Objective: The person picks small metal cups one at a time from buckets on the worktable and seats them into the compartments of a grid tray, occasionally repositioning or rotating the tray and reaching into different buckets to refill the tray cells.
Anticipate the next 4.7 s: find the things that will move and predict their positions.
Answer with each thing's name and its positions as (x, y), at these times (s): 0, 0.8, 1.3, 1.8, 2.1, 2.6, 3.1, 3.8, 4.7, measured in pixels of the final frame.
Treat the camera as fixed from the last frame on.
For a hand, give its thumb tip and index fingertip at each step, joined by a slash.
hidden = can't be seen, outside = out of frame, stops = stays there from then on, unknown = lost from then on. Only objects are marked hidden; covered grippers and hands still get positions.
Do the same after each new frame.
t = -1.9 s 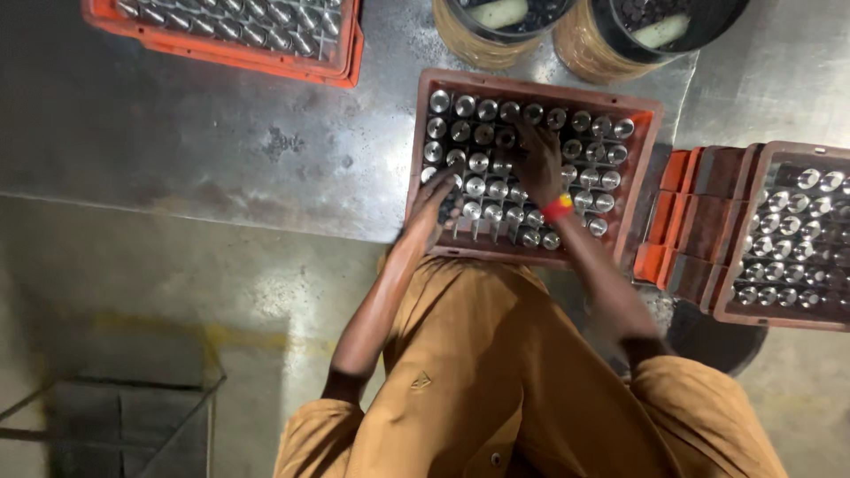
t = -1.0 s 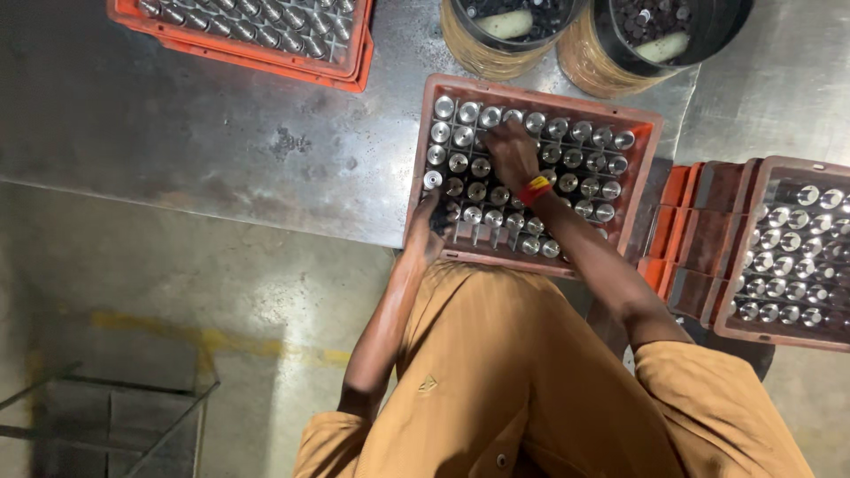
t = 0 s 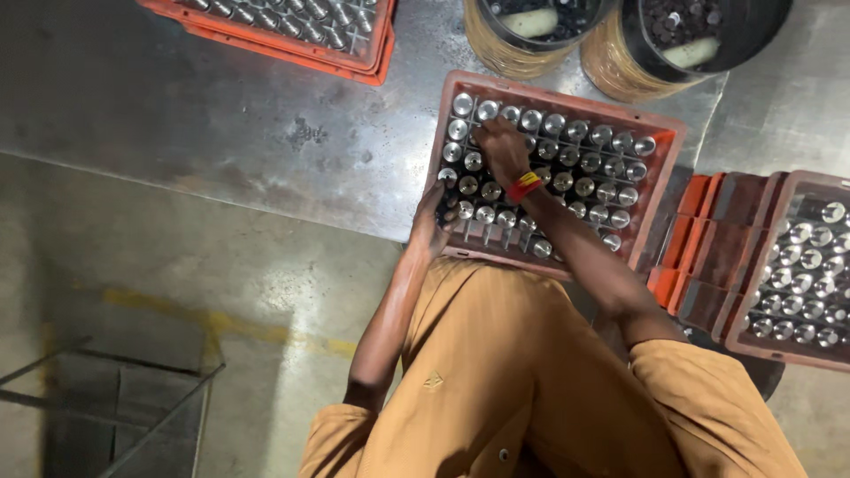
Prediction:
handful of small dark discs: (444, 210) (433, 205) (451, 205) (429, 212) (431, 207) (448, 209) (449, 202) (459, 212) (460, 220)
left hand: (441, 184)/(449, 184) (423, 184)/(432, 183) (456, 188)/(465, 184) (420, 186)/(434, 187) (424, 181)/(438, 176) (437, 189)/(453, 189) (457, 196)/(459, 184) (455, 195)/(467, 186) (460, 191)/(467, 197)
right hand: (478, 132)/(471, 123) (462, 133)/(459, 125) (459, 188)/(459, 182) (474, 160)/(460, 143) (465, 158)/(455, 143) (489, 175)/(485, 162) (480, 180)/(479, 158) (494, 173)/(489, 163) (516, 178)/(507, 164)

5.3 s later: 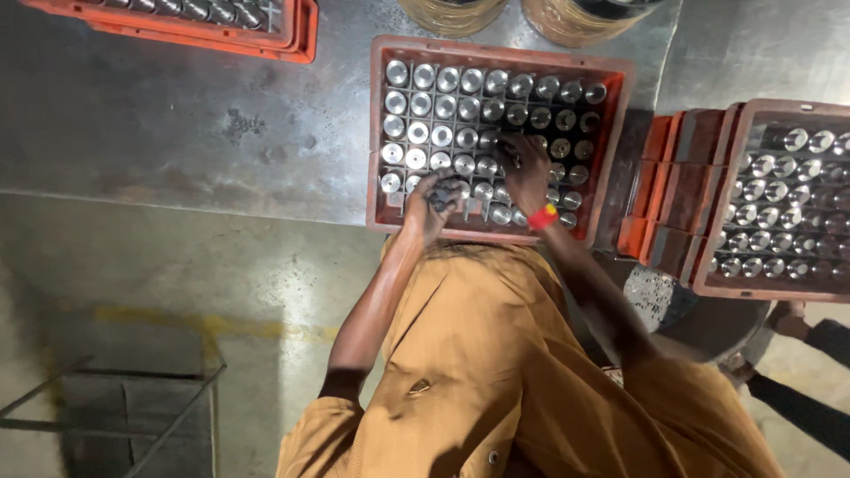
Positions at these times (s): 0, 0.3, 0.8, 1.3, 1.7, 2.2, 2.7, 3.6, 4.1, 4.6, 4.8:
handful of small dark discs: (442, 195) (441, 198) (461, 193) (455, 187) (463, 189) (472, 184) (476, 182) (475, 198) (470, 191) (454, 185) hidden
left hand: (434, 177)/(450, 175) (431, 166)/(456, 163) (459, 164)/(476, 164) (459, 165)/(470, 156) (459, 169)/(471, 166) (475, 161)/(491, 153) (432, 153)/(487, 142) (427, 164)/(498, 154) (418, 161)/(487, 142) (399, 163)/(466, 135) (387, 168)/(442, 142)
right hand: (496, 151)/(499, 141) (487, 145)/(483, 132) (501, 165)/(503, 153) (503, 156)/(509, 135) (527, 156)/(532, 146) (521, 157)/(529, 140) (551, 145)/(547, 139) (549, 171)/(554, 161) (568, 144)/(570, 138) (499, 179)/(500, 163) (441, 191)/(439, 180)

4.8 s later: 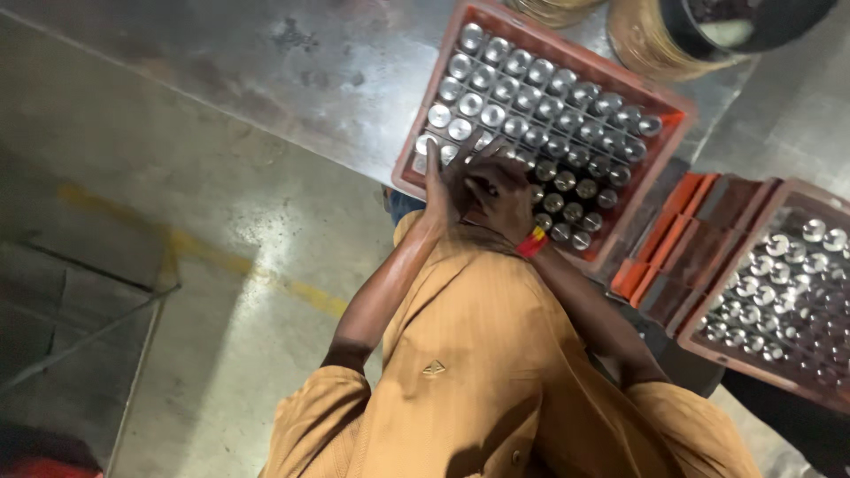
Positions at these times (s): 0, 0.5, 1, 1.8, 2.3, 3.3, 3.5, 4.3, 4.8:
handful of small dark discs: hidden hidden hidden hidden hidden outside outside (468, 179) (391, 167)
left hand: (427, 139)/(486, 133) (327, 148)/(383, 118) (339, 148)/(390, 119) (310, 163)/(353, 131) (358, 115)/(389, 105) (485, 52)/(490, 38) (446, 91)/(457, 81) (471, 139)/(491, 136) (368, 144)/(391, 121)
right hand: (472, 178)/(474, 167) (466, 121)/(458, 104) (460, 119)/(458, 103) outside outside outside outside (455, 158)/(457, 149) (458, 164)/(445, 149)

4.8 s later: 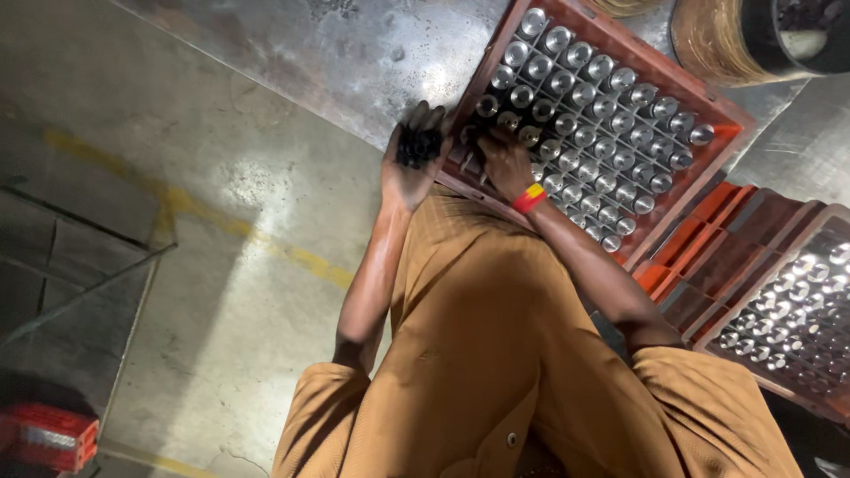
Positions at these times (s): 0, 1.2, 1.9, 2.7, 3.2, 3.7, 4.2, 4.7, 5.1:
handful of small dark discs: (418, 146) (446, 156) (477, 161) (476, 163) (472, 156) (461, 161) (494, 175) (485, 164) (503, 173)
left hand: (397, 120)/(423, 97) (443, 128)/(454, 128) (479, 134)/(482, 134) (485, 135)/(494, 140) (483, 139)/(478, 134) (461, 140)/(480, 136) (513, 167)/(513, 178) (491, 141)/(496, 149) (523, 176)/(527, 164)
right hand: (485, 147)/(473, 130) (489, 149)/(500, 148) (513, 139)/(522, 131) (528, 154)/(536, 140) (525, 157)/(527, 131) (512, 173)/(516, 161) (513, 173)/(516, 158) (541, 159)/(539, 145) (526, 178)/(524, 170)

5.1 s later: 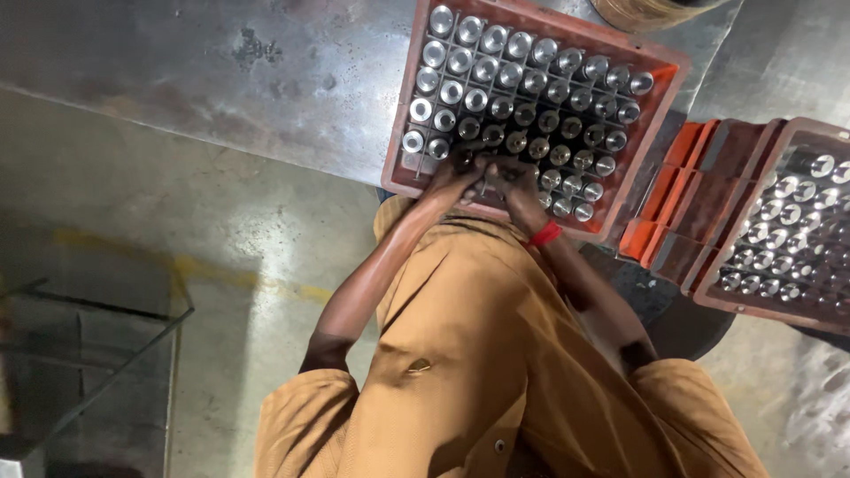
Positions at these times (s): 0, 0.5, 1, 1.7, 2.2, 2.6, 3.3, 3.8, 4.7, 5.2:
handful of small dark discs: (466, 167) (449, 172) (462, 170) (484, 179) (459, 176) (489, 181) (476, 176) (475, 179) (472, 183) (496, 188)
left hand: (485, 166)/(488, 153) (449, 150)/(454, 141) (446, 150)/(464, 156) (492, 178)/(495, 154) (457, 155)/(474, 154) (496, 172)/(502, 153) (487, 161)/(494, 163) (472, 163)/(480, 159) (470, 162)/(478, 163) (512, 184)/(513, 175)
right hand: (489, 167)/(487, 160) (482, 176)/(480, 161) (518, 160)/(518, 144) (497, 171)/(491, 167) (495, 178)/(492, 165) (505, 176)/(502, 165) (514, 173)/(525, 154) (516, 187)/(516, 178) (518, 209)/(517, 204) (511, 200)/(518, 178)

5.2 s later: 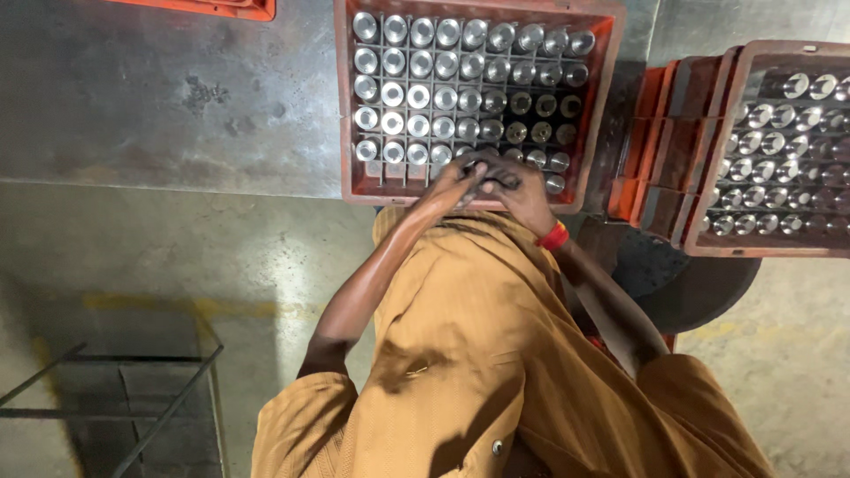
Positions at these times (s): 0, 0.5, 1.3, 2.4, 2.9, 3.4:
handful of small dark discs: (470, 175) (453, 172) (440, 173) hidden hidden hidden
left hand: (484, 168)/(486, 158) (461, 151)/(469, 157) (442, 150)/(450, 152) outside outside outside
right hand: (486, 184)/(489, 160) (511, 137)/(510, 131) (507, 171)/(507, 164) (562, 157)/(583, 138) (544, 162)/(564, 146) (530, 154)/(548, 134)

